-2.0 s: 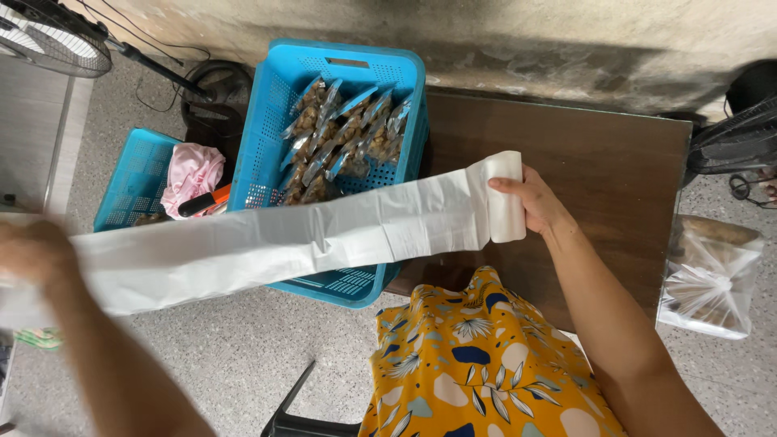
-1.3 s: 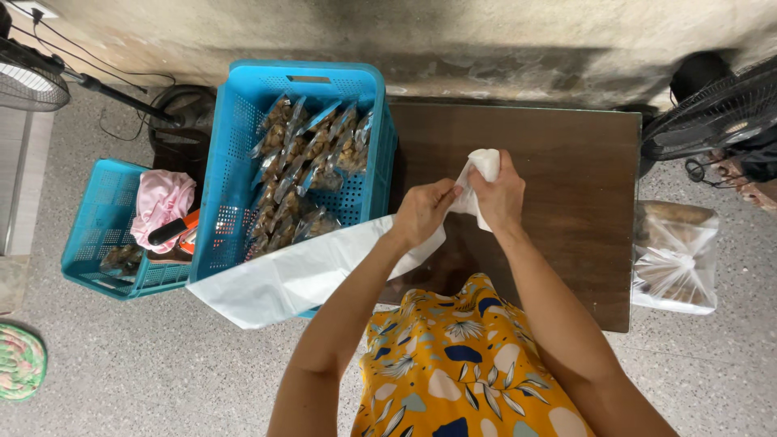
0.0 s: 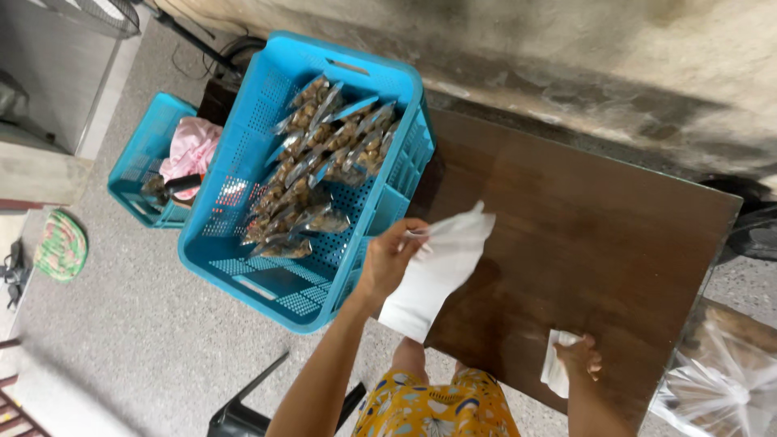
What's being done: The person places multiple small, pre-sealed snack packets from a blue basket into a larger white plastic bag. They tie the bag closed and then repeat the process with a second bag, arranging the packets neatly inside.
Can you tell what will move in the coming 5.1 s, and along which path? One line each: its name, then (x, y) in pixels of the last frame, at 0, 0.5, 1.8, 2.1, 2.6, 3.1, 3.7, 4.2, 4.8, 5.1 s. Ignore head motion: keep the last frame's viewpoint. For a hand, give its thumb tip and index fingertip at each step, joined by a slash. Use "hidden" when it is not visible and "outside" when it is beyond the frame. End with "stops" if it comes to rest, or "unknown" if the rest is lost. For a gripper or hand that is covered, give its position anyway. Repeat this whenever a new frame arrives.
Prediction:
roll of white plastic bags: (560, 362) hidden hidden (478, 397) stops
large white plastic bag: (437, 269) (349, 203) (439, 238) (440, 227) (411, 231) (365, 216) (383, 220) (400, 238) stops
left hand: (426, 238)/(426, 225) (272, 149)/(287, 148) (436, 259)/(444, 245) (357, 197)/(374, 193) (282, 166)/(295, 163) (287, 159)/(302, 153) (358, 234)/(354, 226) (361, 225)/(372, 227) (391, 238)/(396, 239) (378, 233)/(394, 237)
right hand: (545, 321)/(586, 321) (390, 292)/(388, 269) (492, 251)/(470, 238) (514, 266)/(515, 269) (537, 275)/(561, 251) (374, 242)/(384, 219) (390, 224)/(401, 226) (453, 231)/(465, 230) (399, 254)/(403, 241) (400, 252)/(405, 237)

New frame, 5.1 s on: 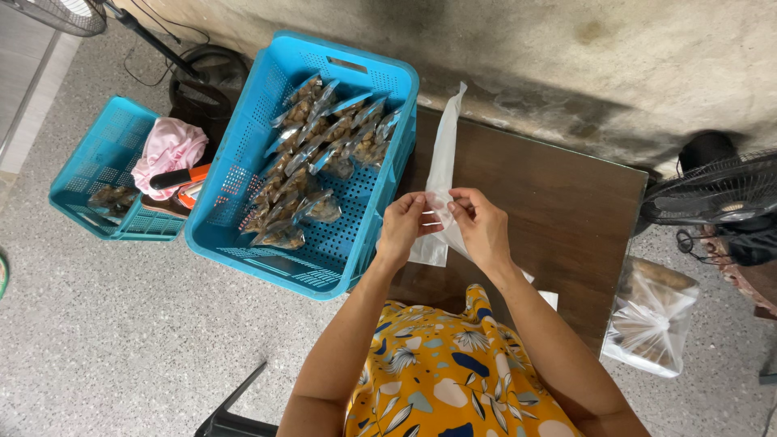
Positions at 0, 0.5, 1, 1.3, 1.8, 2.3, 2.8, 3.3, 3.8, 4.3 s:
large white plastic bag: (441, 194) (439, 197) (449, 200) (459, 214) (473, 212) (476, 225) (499, 184) (485, 229) (479, 230) (615, 82)
left hand: (422, 195)/(434, 200) (427, 200)/(428, 204) (369, 189)/(390, 188) (372, 205)/(372, 188) (358, 180)/(368, 199) (422, 229)/(414, 196) (375, 151)/(371, 136) (405, 190)/(397, 184) (367, 184)/(374, 174) (430, 131)/(432, 113)
right hand: (450, 206)/(452, 193) (444, 209)/(448, 198) (524, 190)/(516, 188) (560, 208)/(558, 179) (640, 196)/(616, 210) (530, 203)/(519, 186) (587, 176)/(603, 162) (597, 223)/(600, 216) (569, 261)/(581, 225) (608, 190)/(624, 171)

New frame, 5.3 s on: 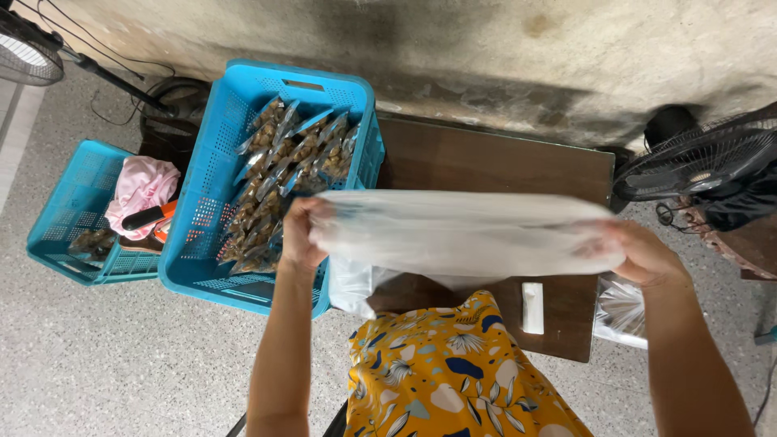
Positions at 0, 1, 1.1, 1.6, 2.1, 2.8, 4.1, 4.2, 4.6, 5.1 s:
large white plastic bag: (459, 233) (458, 222) (460, 219) (458, 226) (498, 224) (469, 228) (453, 250) (454, 252) (452, 249) (449, 256)
left hand: (317, 202)/(334, 205) (326, 195)/(340, 194) (330, 187)/(343, 186) (312, 200)/(335, 194) (378, 224)/(383, 211) (394, 231)/(377, 236) (448, 272)/(445, 249) (430, 254)/(427, 237) (429, 262)/(438, 238) (424, 257)/(418, 244)
right hand: (593, 229)/(566, 229) (578, 236)/(591, 214) (578, 234)/(597, 235) (583, 236)/(583, 208) (622, 208)/(619, 191) (558, 228)/(570, 221) (475, 239)/(472, 234) (483, 260)/(480, 234) (480, 267)/(478, 244) (488, 274)/(478, 249)

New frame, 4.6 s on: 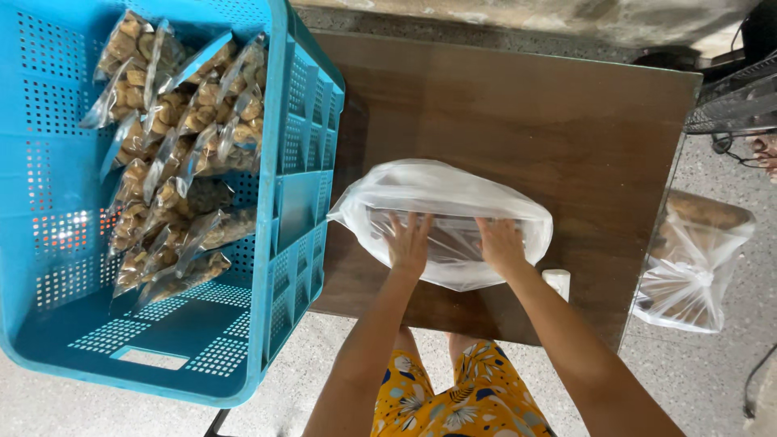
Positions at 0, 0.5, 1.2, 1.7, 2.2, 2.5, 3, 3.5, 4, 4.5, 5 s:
clear snack packet: (222, 228) (222, 228) (207, 242) (195, 253) (380, 321) (499, 335) (480, 244) (507, 243) (503, 242) (510, 242) (510, 242)
clear snack packet: (223, 153) (223, 153) (223, 153) (223, 153) (223, 153) (223, 153) (223, 153) (223, 153) (223, 153) (244, 129) (324, 269)
left hand: (412, 242)/(423, 211) (406, 235)/(398, 216) (228, 236)/(221, 220) (164, 253)/(162, 247) (312, 258)/(316, 248) (487, 253)/(481, 254) (409, 262)/(418, 229) (410, 242)/(411, 227) (314, 196)/(324, 184) (214, 142)/(216, 133) (175, 280)/(187, 267)
right hand: (480, 247)/(479, 215) (489, 257)/(478, 224) (462, 264)/(459, 247) (445, 294)/(443, 276) (429, 365)/(485, 269) (484, 350)/(519, 285) (459, 236)/(488, 210) (488, 232)/(514, 211) (492, 246)/(521, 224) (456, 284)/(465, 265) (386, 363)/(424, 261)

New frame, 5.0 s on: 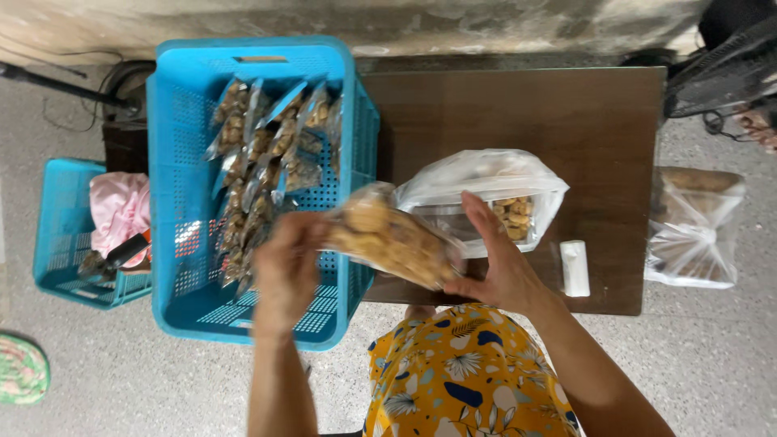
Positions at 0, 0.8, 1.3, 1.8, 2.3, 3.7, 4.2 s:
large white plastic bag: (483, 194) (478, 213) (488, 221) stops
clear snack packet: (391, 239) (501, 222) stops
clear snack packet: (300, 174) (300, 174) (300, 174) (300, 174) (288, 181) (478, 224) (475, 223)
left hand: (315, 229)/(321, 221) (456, 228)/(451, 212) (453, 233)/(451, 227) (397, 223)/(408, 213) (265, 181)/(261, 176) (444, 265)/(442, 259) (340, 134)/(321, 106)
right hand: (448, 291)/(468, 208) (483, 235)/(499, 198) (486, 235)/(518, 207) (503, 242)/(539, 221) (494, 258)/(513, 231) (465, 241)/(481, 211) (497, 261)/(520, 236)

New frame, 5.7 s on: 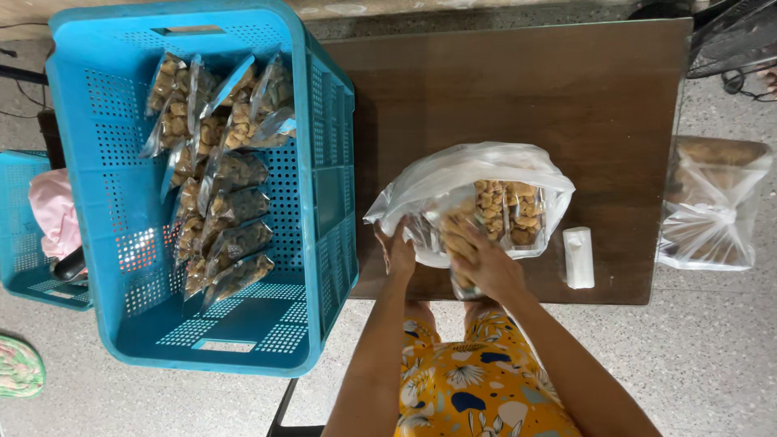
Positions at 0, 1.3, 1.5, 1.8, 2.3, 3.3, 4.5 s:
large white plastic bag: (471, 200) (464, 203) (464, 203) (464, 203) (462, 204) (446, 210) (484, 210)
clear snack packet: (460, 243) (420, 221) (420, 221) (420, 221) (420, 221) hidden hidden
clear snack packet: (257, 127) (266, 123) (193, 157) (389, 250) (483, 267) (425, 213) (445, 232)
left hand: (412, 239)/(404, 211) (239, 134)/(239, 131) (133, 189)/(130, 169) (308, 225)/(314, 217) (411, 230)/(366, 221) (414, 227)/(388, 213) (425, 252)/(418, 239)
right hand: (450, 261)/(467, 227) (472, 244)/(490, 220) (484, 211)/(508, 184) (463, 306)/(481, 206) (485, 289)/(488, 255) (418, 251)/(434, 215) (412, 241)/(427, 215)

